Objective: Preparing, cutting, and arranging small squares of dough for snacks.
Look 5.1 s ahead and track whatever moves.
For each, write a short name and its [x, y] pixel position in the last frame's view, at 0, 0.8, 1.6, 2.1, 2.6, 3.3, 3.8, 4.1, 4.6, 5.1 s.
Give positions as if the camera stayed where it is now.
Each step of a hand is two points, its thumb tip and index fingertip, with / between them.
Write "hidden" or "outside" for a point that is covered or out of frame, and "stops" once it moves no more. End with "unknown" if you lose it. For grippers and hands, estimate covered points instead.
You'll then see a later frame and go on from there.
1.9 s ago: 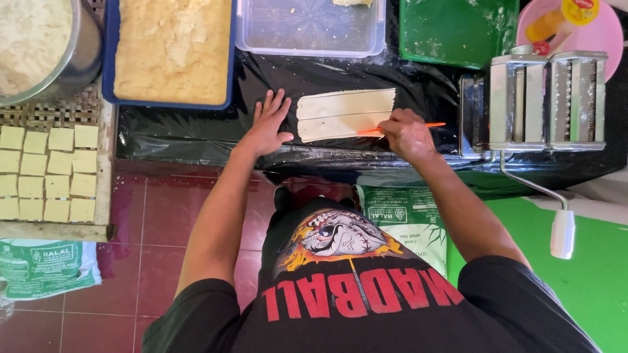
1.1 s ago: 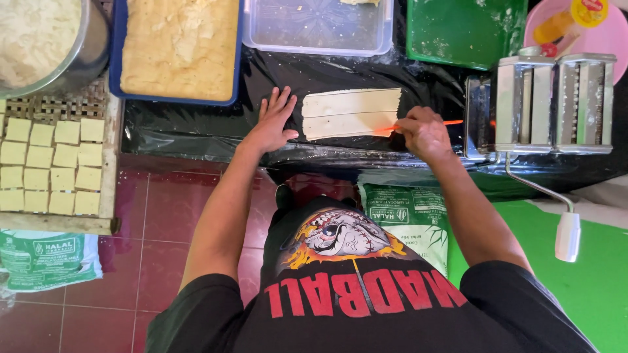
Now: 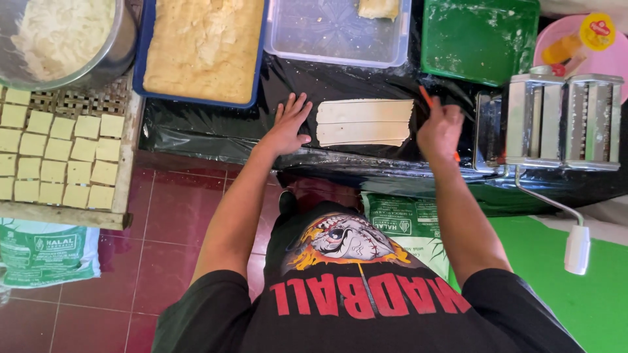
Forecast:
orange plastic spatula: [439, 123] [333, 129] [329, 129] [329, 149] [330, 162] [328, 141] [349, 129] stops
left hand: [309, 141]/[310, 103] [312, 140]/[318, 100] [311, 137]/[322, 98] [307, 135]/[320, 99] [310, 136]/[320, 98] [317, 140]/[320, 98] [308, 117]/[320, 93] [317, 107]/[331, 92] [321, 108]/[339, 92] [325, 107]/[337, 96]
right hand: [433, 118]/[436, 97] [330, 120]/[338, 123] [327, 119]/[332, 121] [327, 140]/[333, 143] [327, 155]/[334, 157] [324, 134]/[332, 136] [346, 122]/[353, 125] [342, 120]/[349, 123] stops

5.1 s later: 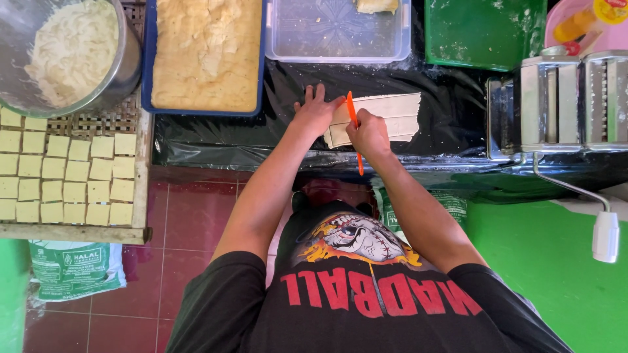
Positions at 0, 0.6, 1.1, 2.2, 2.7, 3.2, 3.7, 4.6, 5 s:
orange plastic spatula: [355, 129] [360, 161] [361, 162] [373, 130] [373, 130] [373, 130] [372, 142] [372, 144] [388, 130]
left hand: [333, 111]/[344, 98] [318, 112]/[345, 98] [314, 116]/[344, 98] [347, 108]/[365, 97] [339, 112]/[364, 97] [342, 110]/[365, 97] [342, 110]/[364, 101] [336, 114]/[362, 101] [345, 109]/[367, 100]
right hand: [352, 123]/[358, 125] [355, 155]/[362, 156] [356, 154]/[363, 156] [369, 123]/[375, 126] [368, 123]/[375, 126] [369, 122]/[375, 126] [369, 134]/[376, 137] [368, 135]/[375, 139] [383, 122]/[391, 126]

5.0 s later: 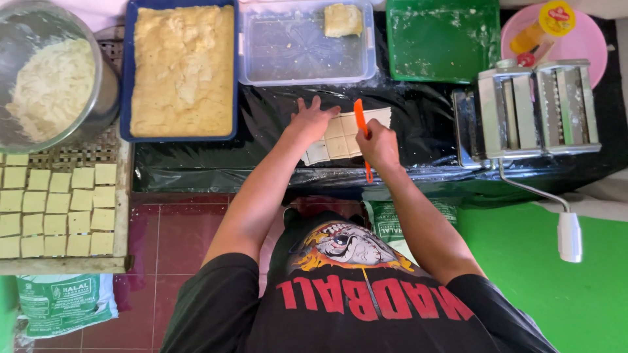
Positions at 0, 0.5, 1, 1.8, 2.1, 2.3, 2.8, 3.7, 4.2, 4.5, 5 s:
orange plastic spatula: [364, 137] [381, 137] [384, 134] [391, 155] [399, 178] [396, 173] [409, 137] [416, 136] [423, 159] [435, 176] [447, 128]
left hand: [321, 121]/[342, 110] [332, 123]/[359, 107] [333, 125]/[360, 107] [334, 125]/[359, 110] [330, 127]/[358, 110] [329, 126]/[358, 110] [342, 119]/[363, 108] [353, 121]/[379, 106] [350, 122]/[376, 111] [345, 127]/[374, 111] [329, 132]/[344, 114]
right hand: [359, 130]/[366, 133] [365, 132]/[373, 136] [365, 132]/[373, 135] [371, 148]/[377, 150] [377, 170]/[383, 172] [375, 164]/[381, 165] [381, 129]/[387, 132] [385, 130]/[392, 132] [390, 151]/[397, 152] [399, 166]/[407, 169] [414, 126]/[421, 113]

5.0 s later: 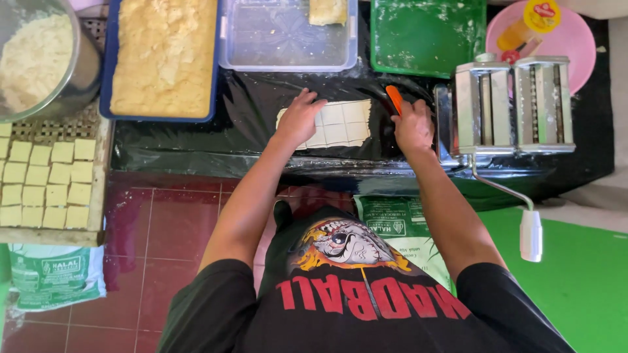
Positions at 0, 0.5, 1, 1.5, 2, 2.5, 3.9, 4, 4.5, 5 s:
orange plastic spatula: [400, 110] [381, 105] stops
dough square: [354, 112] [354, 112] [350, 107] [354, 108] [348, 111] [332, 109] [264, 128] stops
ragged dough scrap: hidden hidden hidden hidden hidden [370, 106] [330, 34] stops
left hand: [309, 119]/[325, 102] [276, 129]/[284, 117] [281, 123]/[292, 108] [292, 119]/[302, 111] [348, 106]/[355, 93] [333, 102]/[333, 103] [257, 120]/[263, 119] stops
right hand: [394, 118]/[401, 106] [370, 103]/[370, 97] [362, 96]/[363, 94] [363, 96]/[361, 94] [357, 101]/[354, 98] [363, 97]/[360, 93] [345, 93]/[346, 93] [339, 92]/[339, 91] [332, 86]/[330, 86] [323, 85]/[317, 84]

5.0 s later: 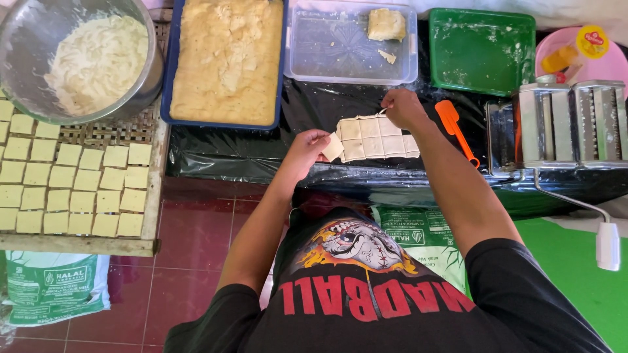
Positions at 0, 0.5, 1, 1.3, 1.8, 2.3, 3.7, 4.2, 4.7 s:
short dough trimming: [381, 112] [384, 109] [385, 115] [382, 116] [370, 59] stops
small curved dough trimming: hidden hidden hidden hidden [369, 118] [365, 117] [370, 115] [368, 108] [359, 77]
right hand: [392, 106]/[385, 105] [395, 113]/[391, 107] [390, 112]/[386, 113] [386, 117]/[384, 112] [376, 94]/[374, 90] [359, 117]/[359, 117] [369, 89]/[370, 89] [366, 108]/[370, 105] [353, 117]/[357, 115]

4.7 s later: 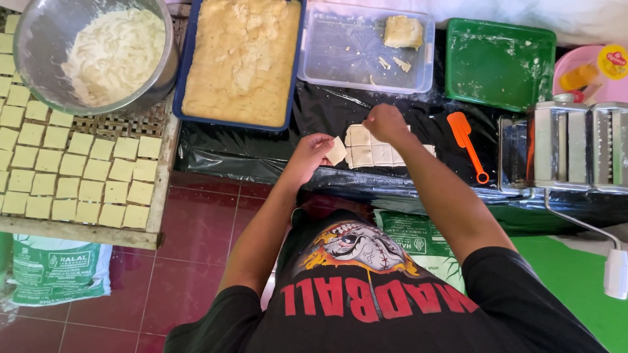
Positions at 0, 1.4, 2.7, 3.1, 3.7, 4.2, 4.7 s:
dough square: [336, 151] [360, 156] [388, 188] [390, 192] [389, 195] [381, 196] [376, 195]
dough square with ragged edge: [421, 156] [421, 156] [421, 156] [421, 156] [421, 161] [434, 142] [393, 81]
thin dough strip: [361, 124] [358, 60] stops
left hand: [332, 141]/[337, 144] [355, 146]/[360, 145] [384, 179]/[386, 177] [386, 183]/[390, 182] [384, 186]/[388, 185] [376, 188]/[379, 186] [370, 188]/[374, 186]
right hand: [364, 122]/[368, 120] [415, 130]/[412, 123] [445, 172]/[446, 169] [442, 172]/[445, 166] [435, 166]/[438, 158] [451, 139]/[445, 134] [426, 140]/[424, 134]

